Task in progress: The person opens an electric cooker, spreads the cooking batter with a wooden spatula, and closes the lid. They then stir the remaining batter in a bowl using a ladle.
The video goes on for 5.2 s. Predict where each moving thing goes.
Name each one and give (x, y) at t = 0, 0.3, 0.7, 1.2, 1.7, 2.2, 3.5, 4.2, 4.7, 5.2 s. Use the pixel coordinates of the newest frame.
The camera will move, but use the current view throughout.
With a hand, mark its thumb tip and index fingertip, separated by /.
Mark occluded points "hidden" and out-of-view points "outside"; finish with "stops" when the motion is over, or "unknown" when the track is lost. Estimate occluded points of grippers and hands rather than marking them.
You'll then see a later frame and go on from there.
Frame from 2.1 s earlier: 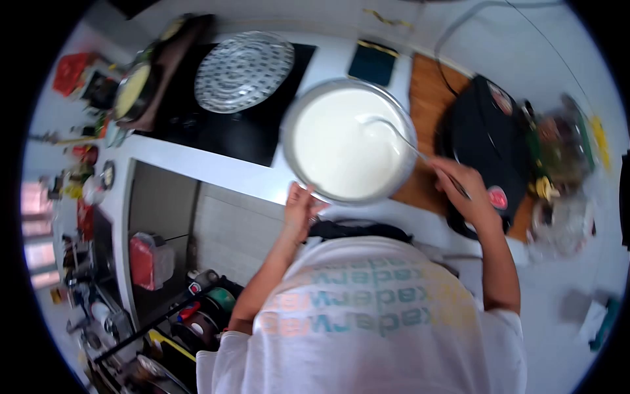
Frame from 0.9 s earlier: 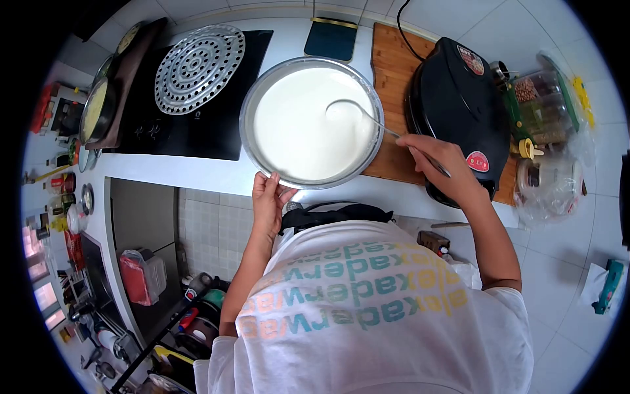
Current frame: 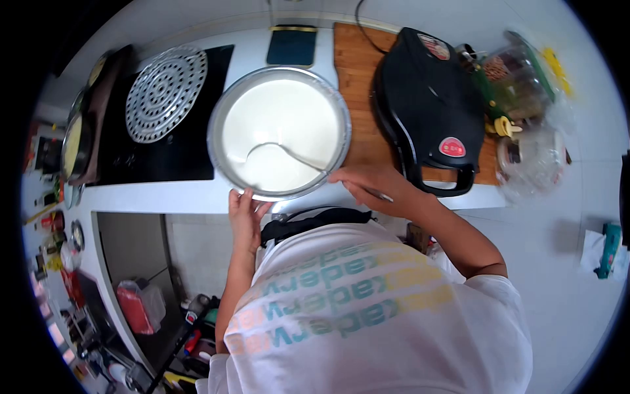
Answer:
long-handled metal ladle: (313, 166) (353, 143) (303, 107) (308, 160) (335, 117) (276, 134) (282, 147) (327, 111) (309, 161) (337, 121)
right hand: (351, 186)/(337, 179) (383, 170)/(370, 158) (333, 124)/(321, 118) (349, 173)/(334, 168) (375, 137)/(361, 130) (315, 153)/(301, 146) (320, 167)/(307, 159) (358, 137)/(348, 125) (341, 183)/(329, 174) (371, 146)/(361, 137)

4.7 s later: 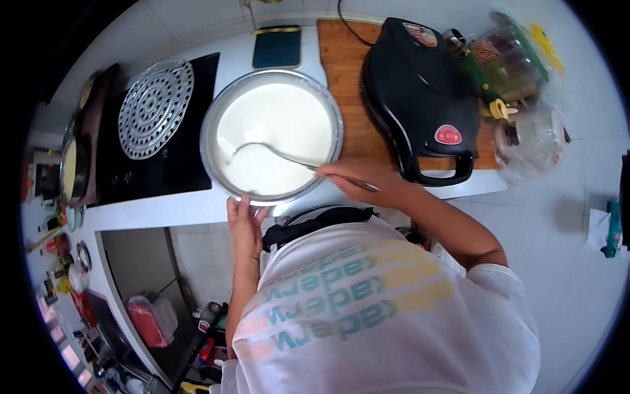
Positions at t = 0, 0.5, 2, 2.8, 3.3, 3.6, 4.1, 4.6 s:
long-handled metal ladle: (300, 164) (326, 120) (288, 163) (296, 130) (321, 150) (328, 130) (289, 136) (338, 138)
left hand: (245, 196)/(245, 196) (244, 193)/(245, 199) (233, 196)/(239, 198) (214, 154)/(202, 142) stops
right hand: (336, 183)/(323, 175) (363, 142)/(351, 133) (324, 172)/(312, 167) (326, 144)/(315, 139) (358, 154)/(345, 151) (359, 139)/(346, 132) (323, 147)/(310, 145) (376, 148)/(362, 143)

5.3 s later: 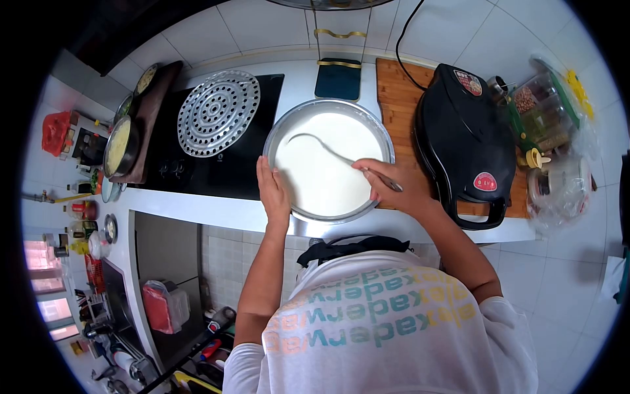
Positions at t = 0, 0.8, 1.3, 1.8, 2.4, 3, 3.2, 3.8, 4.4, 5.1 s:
long-handled metal ladle: (341, 158) (384, 155) (336, 167) (392, 181) (343, 153) (391, 184) (385, 159) (340, 176) (387, 159) (348, 191)
right hand: (369, 176)/(356, 168) (411, 174)/(401, 165) (364, 184)/(351, 178) (424, 198)/(414, 189) (371, 169)/(360, 163) (424, 196)/(413, 192) (415, 177)/(405, 168) (367, 194)/(355, 185) (415, 178)/(404, 168) (380, 211)/(367, 201)

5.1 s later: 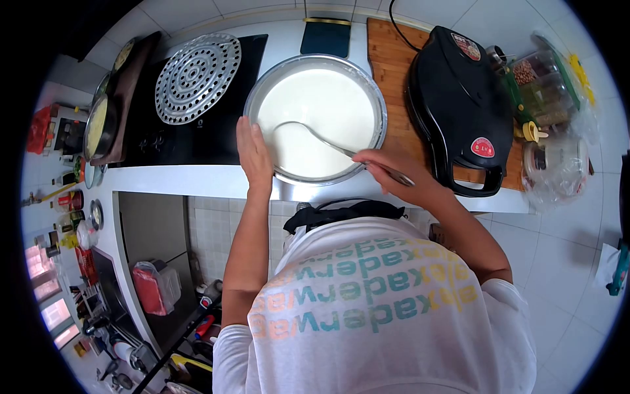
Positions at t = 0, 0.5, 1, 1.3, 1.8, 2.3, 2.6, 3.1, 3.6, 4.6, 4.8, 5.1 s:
long-handled metal ladle: (337, 148) (379, 114) (330, 126) (365, 155) (363, 100) (345, 148) (391, 134) (340, 99) (365, 151) (345, 146) (380, 145) (381, 110)
right hand: (373, 170)/(359, 159) (411, 143)/(402, 130) (361, 146)/(347, 139) (404, 179)/(392, 167) (393, 123)/(383, 114) (380, 169)/(367, 160) (430, 156)/(418, 146) (367, 122)/(355, 112) (407, 174)/(394, 165) (382, 168)/(368, 157) (421, 164)/(408, 155) (416, 131)/(404, 122)

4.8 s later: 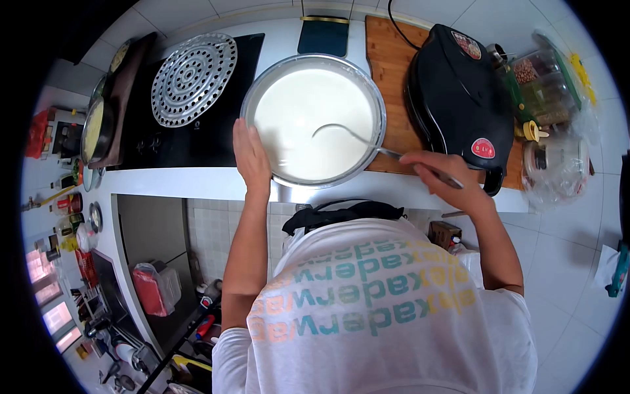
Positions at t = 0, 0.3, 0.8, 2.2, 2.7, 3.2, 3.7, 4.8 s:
long-handled metal ladle: (379, 149) (379, 112) (333, 134) (373, 147) (357, 137) (377, 125) (383, 111) (358, 148)
right hand: (420, 168)/(407, 159) (415, 134)/(404, 124) (370, 152)/(358, 145) (417, 159)/(404, 154) (395, 130)/(379, 134) (445, 126)/(421, 127) (437, 137)/(417, 130) (382, 193)/(378, 174)

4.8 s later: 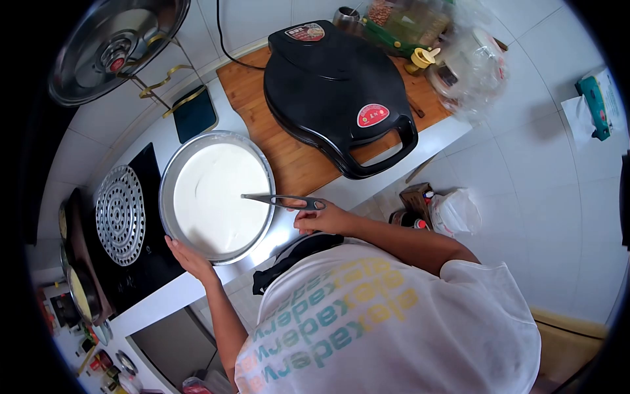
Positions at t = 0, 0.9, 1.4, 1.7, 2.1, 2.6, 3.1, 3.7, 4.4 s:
left hand: (174, 242)/(167, 237) (174, 248)/(173, 238) (210, 288)/(208, 279) (258, 282)/(263, 279) (307, 282)/(309, 287) (299, 294)/(307, 294) (351, 179)/(362, 167) (341, 184)/(353, 171) (347, 182)/(352, 176)
right hand: (297, 225)/(287, 210) (382, 197)/(385, 194) (397, 174)/(394, 160) (389, 171)/(388, 156) (387, 173)/(388, 158) (394, 174)/(392, 160) (405, 163)/(401, 153) (396, 170)/(391, 159) (392, 169)/(390, 159)

